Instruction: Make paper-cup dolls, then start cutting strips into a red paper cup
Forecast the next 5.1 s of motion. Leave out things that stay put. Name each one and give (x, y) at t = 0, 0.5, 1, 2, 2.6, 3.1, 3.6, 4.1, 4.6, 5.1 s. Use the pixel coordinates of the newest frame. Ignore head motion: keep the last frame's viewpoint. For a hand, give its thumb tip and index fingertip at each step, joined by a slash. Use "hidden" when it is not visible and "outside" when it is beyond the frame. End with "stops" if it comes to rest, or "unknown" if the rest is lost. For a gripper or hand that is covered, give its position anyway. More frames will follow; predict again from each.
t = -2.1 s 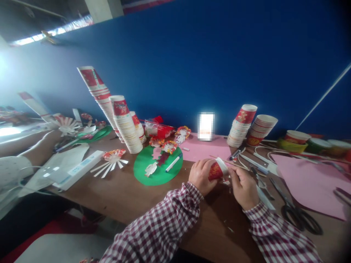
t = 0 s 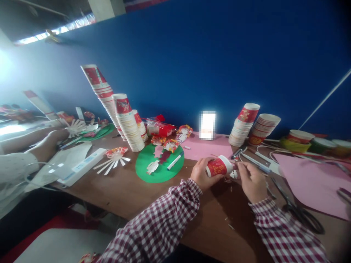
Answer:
thin stick: (237, 162) (236, 164) (236, 164) (237, 164) (238, 163) (248, 156) (251, 158) (245, 169) hidden hidden
right hand: (239, 164)/(236, 163) (236, 169)/(237, 168) (230, 176)/(230, 173) (242, 167)/(242, 167) (246, 165)/(248, 170) (254, 162)/(253, 158) (257, 160)/(257, 165) (246, 174)/(250, 176) (261, 184)/(265, 186) (260, 189)/(263, 189)

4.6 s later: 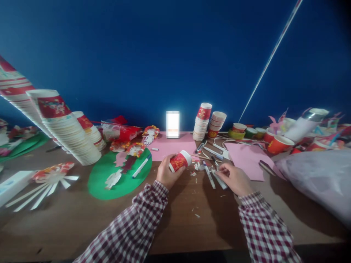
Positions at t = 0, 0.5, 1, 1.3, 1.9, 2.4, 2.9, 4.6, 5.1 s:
thin stick: hidden hidden hidden (196, 157) (199, 159) (198, 164) (197, 158) (200, 162) (198, 160)
left hand: (183, 167)/(177, 156) (183, 168)/(176, 156) (186, 171)/(180, 159) (185, 169)/(180, 159) (185, 168)/(180, 159) (183, 165)/(180, 161) (179, 162)/(177, 160) (183, 166)/(175, 156) (186, 171)/(176, 158)
right hand: (217, 172)/(220, 172) (216, 176)/(219, 175) (197, 168)/(199, 164) (190, 163)/(195, 167) (196, 160)/(192, 163) (192, 165)/(196, 171) (196, 162)/(194, 167) (196, 162)/(194, 168) (191, 167)/(195, 173)

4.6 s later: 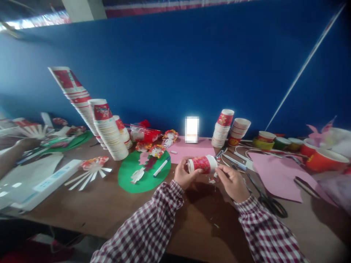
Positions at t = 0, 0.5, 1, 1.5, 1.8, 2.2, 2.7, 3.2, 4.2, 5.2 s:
thin stick: (220, 169) (219, 166) (217, 166) (218, 166) (216, 164) (216, 165) stops
left hand: (202, 170)/(194, 160) (205, 176)/(195, 162) (202, 170)/(194, 162) (201, 169)/(194, 162) (199, 166)/(193, 160) (198, 165)/(194, 162) (195, 161)/(192, 160) (196, 161)/(194, 162) (191, 158)/(197, 163) (191, 159)/(198, 163)
right hand: (216, 168)/(214, 174) (211, 172)/(215, 179) (214, 171)/(211, 171) (212, 172)/(214, 178) (214, 172)/(212, 176) (210, 174)/(211, 177) (211, 174)/(209, 171) (210, 174)/(212, 179) (213, 171)/(209, 167) (210, 173)/(210, 175)

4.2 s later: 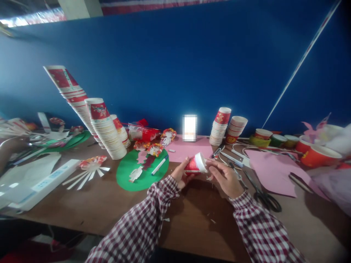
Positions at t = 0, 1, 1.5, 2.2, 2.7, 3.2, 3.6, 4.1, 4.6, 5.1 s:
red paper cup: (196, 164) (197, 164) (198, 163) (199, 164) (200, 166) (200, 165) (202, 166) (203, 167) (203, 169) (205, 171)
thin stick: (210, 161) (211, 163) (213, 163) (218, 164) (219, 162) (216, 164) (218, 164) stops
left hand: (189, 156)/(195, 161) (189, 157)/(196, 161) (194, 160)/(197, 162) (201, 169)/(195, 160) (203, 174)/(197, 160) (203, 171)/(197, 159) (203, 173)/(199, 160) (204, 175)/(201, 161) (205, 178)/(203, 164) (206, 180)/(205, 165)
right hand: (210, 168)/(207, 164) (207, 170)/(208, 172) (208, 169)/(209, 170) (214, 165)/(211, 170) (216, 163)/(213, 167) (212, 166)/(209, 168) (214, 164)/(210, 164) (215, 164)/(212, 167) (215, 163)/(214, 170) (215, 163)/(215, 171)

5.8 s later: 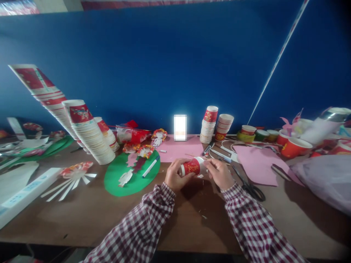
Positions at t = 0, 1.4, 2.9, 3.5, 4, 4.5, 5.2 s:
red paper cup: (192, 167) (193, 171) (192, 168) (192, 170) (184, 164) (181, 161) (177, 157)
black scissors: (247, 186) (247, 186) (247, 186) (247, 186) hidden hidden (203, 205)
left hand: (194, 174)/(190, 161) (187, 166)/(185, 167) (186, 171)/(190, 173) (188, 164)/(199, 167) (179, 158)/(183, 158) (179, 159)/(182, 158) (174, 155)/(177, 152)
right hand: (205, 161)/(203, 167) (190, 172)/(192, 162) (187, 179)/(191, 159) (192, 177)/(196, 159) (230, 180)/(228, 173) unknown

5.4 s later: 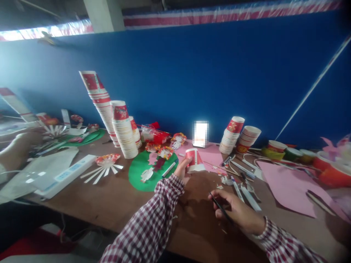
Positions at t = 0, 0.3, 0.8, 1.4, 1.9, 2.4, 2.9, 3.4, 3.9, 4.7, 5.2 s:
red paper cup: (195, 160) (193, 160) (196, 162) (199, 164) (199, 165) (199, 164) (199, 164) (199, 164) (199, 164) (201, 165) (203, 166)
black scissors: (218, 205) (210, 192) (211, 189) (211, 186) (211, 187) (211, 186) (212, 185) (211, 184) (212, 184) stops
left hand: (193, 157)/(195, 155) (191, 157)/(194, 156) (194, 159)/(196, 157) (198, 162)/(200, 162) (197, 162)/(199, 160) (198, 162)/(199, 161) (198, 162)/(199, 161) (198, 161)/(199, 160) (198, 161)/(199, 160) (200, 162)/(200, 160) (204, 165)/(202, 162)
right hand: (214, 214)/(210, 200) (209, 198)/(204, 191) (205, 196)/(202, 187) (207, 194)/(203, 187) (207, 193)/(203, 187) (207, 193)/(203, 187) (207, 192)/(204, 188) (207, 191)/(204, 188) (207, 192)/(205, 189) (209, 189)/(206, 188) (209, 188)/(207, 186)

